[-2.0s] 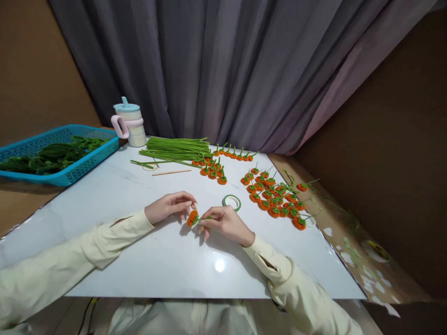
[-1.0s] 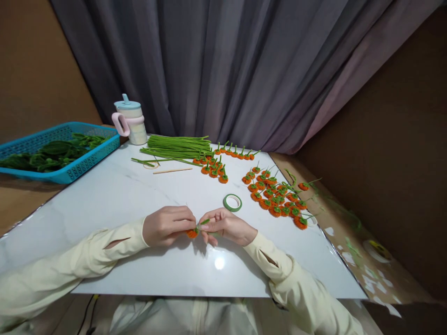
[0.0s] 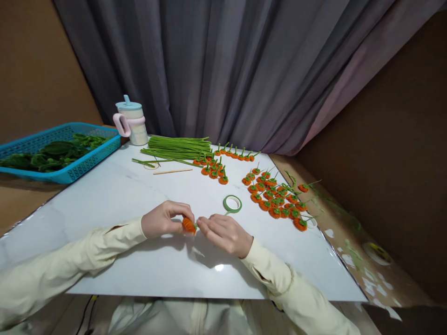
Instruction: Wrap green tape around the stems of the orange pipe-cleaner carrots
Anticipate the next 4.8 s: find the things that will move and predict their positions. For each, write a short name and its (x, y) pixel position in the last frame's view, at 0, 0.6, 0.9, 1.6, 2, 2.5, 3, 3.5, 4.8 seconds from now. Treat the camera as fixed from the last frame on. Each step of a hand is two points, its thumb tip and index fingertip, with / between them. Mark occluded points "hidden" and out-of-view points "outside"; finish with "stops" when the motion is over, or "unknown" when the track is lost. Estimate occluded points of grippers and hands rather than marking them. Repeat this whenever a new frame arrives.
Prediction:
left hand: (191, 230)/(191, 228) (192, 225)/(195, 217) (190, 229)/(199, 215) (194, 230)/(193, 222) (194, 220)/(193, 219) (194, 223)/(197, 216) (190, 225)/(192, 229) (196, 228)/(192, 229) (197, 232)/(193, 235)
right hand: (205, 231)/(195, 228) (209, 226)/(197, 225) (201, 224)/(203, 227) (201, 226)/(198, 226) (208, 224)/(195, 222) (198, 222)/(198, 225) (198, 226)/(196, 230) (200, 231)/(195, 231) (197, 234)/(195, 238)

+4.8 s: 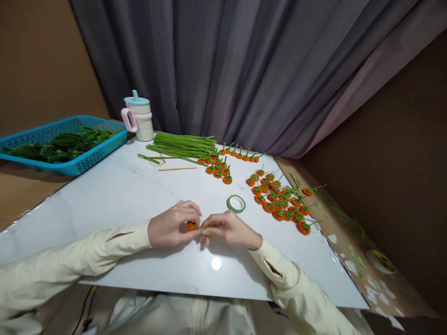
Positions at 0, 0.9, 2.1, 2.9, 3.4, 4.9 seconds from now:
orange pipe-cleaner carrot with green stem: (191, 226) (196, 219) (191, 221) (196, 219) (199, 219) (201, 221)
left hand: (202, 230)/(198, 233) (203, 225)/(202, 217) (203, 214)/(200, 224) (194, 216)/(195, 225) (200, 219)/(194, 225) (198, 220)/(198, 227)
right hand: (202, 232)/(200, 236) (205, 218)/(201, 220) (206, 218)/(199, 217) (212, 220)/(200, 222) (212, 219)/(202, 223) (206, 229)/(206, 230)

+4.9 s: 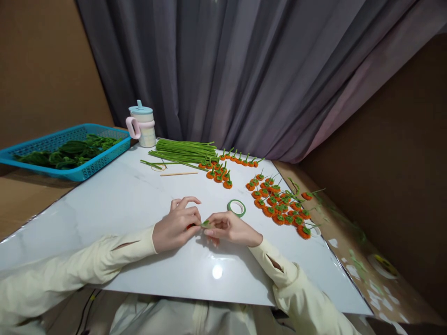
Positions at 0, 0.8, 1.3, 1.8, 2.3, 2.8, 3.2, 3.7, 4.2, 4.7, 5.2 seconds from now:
orange pipe-cleaner carrot with green stem: (202, 225) (195, 234) (194, 241) (202, 214) (204, 215) (203, 216) (205, 212) (204, 211) (203, 211) (191, 221) (202, 214)
left hand: (198, 224)/(198, 231) (201, 228)/(199, 235) (203, 236)/(198, 241) (199, 215)/(197, 219) (205, 212)/(199, 216) (205, 219)/(197, 217) (205, 201)/(203, 211) (207, 201)/(201, 212) (204, 208)/(202, 213) (199, 221)/(198, 222) (202, 210)/(198, 216)
right hand: (206, 233)/(207, 234) (205, 230)/(210, 236) (207, 231)/(204, 233) (205, 221)/(202, 221) (207, 218)/(207, 220) (205, 224)/(203, 221) (211, 215)/(208, 219) (213, 215)/(206, 213) (213, 214)/(206, 211) (210, 221)/(203, 218) (209, 216)/(205, 214)

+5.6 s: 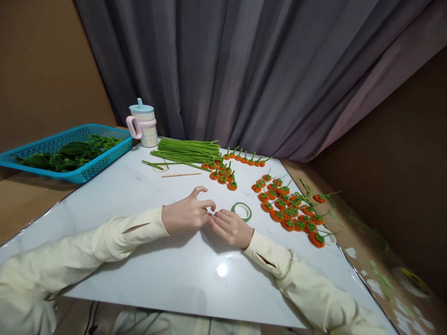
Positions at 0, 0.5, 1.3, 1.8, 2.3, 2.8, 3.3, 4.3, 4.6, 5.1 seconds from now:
left hand: (207, 212)/(200, 220) (210, 213)/(200, 218) (208, 208)/(200, 217) (200, 210)/(198, 219) (207, 211)/(200, 219) (208, 216)/(201, 215) (211, 212)/(209, 218) (195, 213)/(209, 219) (197, 215)/(210, 219) (203, 213)/(210, 220)
right hand: (211, 224)/(206, 222) (212, 221)/(206, 220) (214, 220)/(208, 219) (213, 223)/(205, 221) (213, 222)/(206, 219) (213, 221)/(207, 218) (213, 220)/(212, 225) (213, 222)/(210, 224) (213, 223)/(211, 225) (213, 221)/(214, 227)

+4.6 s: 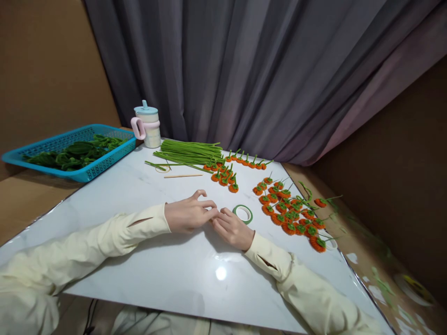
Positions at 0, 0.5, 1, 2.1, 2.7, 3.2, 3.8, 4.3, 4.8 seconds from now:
left hand: (198, 216)/(211, 221) (205, 215)/(211, 221) (203, 218)/(215, 220) (205, 212)/(202, 217) (199, 214)/(202, 219) (203, 211)/(204, 217) (205, 207)/(204, 213) (204, 208)/(205, 213) (199, 213)/(203, 218)
right hand: (214, 224)/(212, 226) (214, 222)/(215, 229) (215, 224)/(215, 230) (214, 223)/(208, 220) (216, 223)/(208, 219) (215, 221)/(209, 219) (211, 217)/(207, 217) (212, 216)/(209, 220) (209, 219)/(206, 221)

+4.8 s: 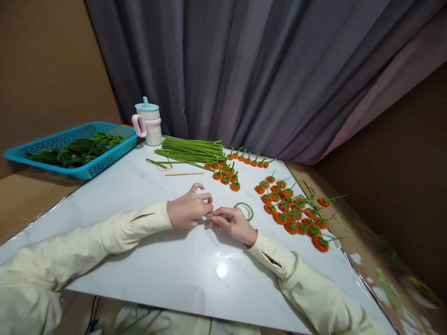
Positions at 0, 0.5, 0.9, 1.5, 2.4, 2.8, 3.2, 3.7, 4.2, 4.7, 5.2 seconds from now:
orange pipe-cleaner carrot with green stem: (204, 218) (204, 219) (205, 219) hidden hidden hidden hidden (199, 225) (196, 224) (192, 222) (191, 223)
left hand: (201, 211)/(205, 216) (201, 216)/(197, 223) (204, 215)/(204, 219) (200, 212)/(201, 219) (205, 217)/(204, 219) (197, 212)/(203, 217) (196, 218)/(199, 221) (213, 223)/(203, 230) stops
right hand: (211, 217)/(208, 220) (216, 224)/(209, 222) (215, 222)/(210, 221) (215, 222)/(210, 222) (215, 222)/(210, 222) (213, 220)/(211, 220) (216, 222)/(209, 223) (211, 226)/(208, 230) stops

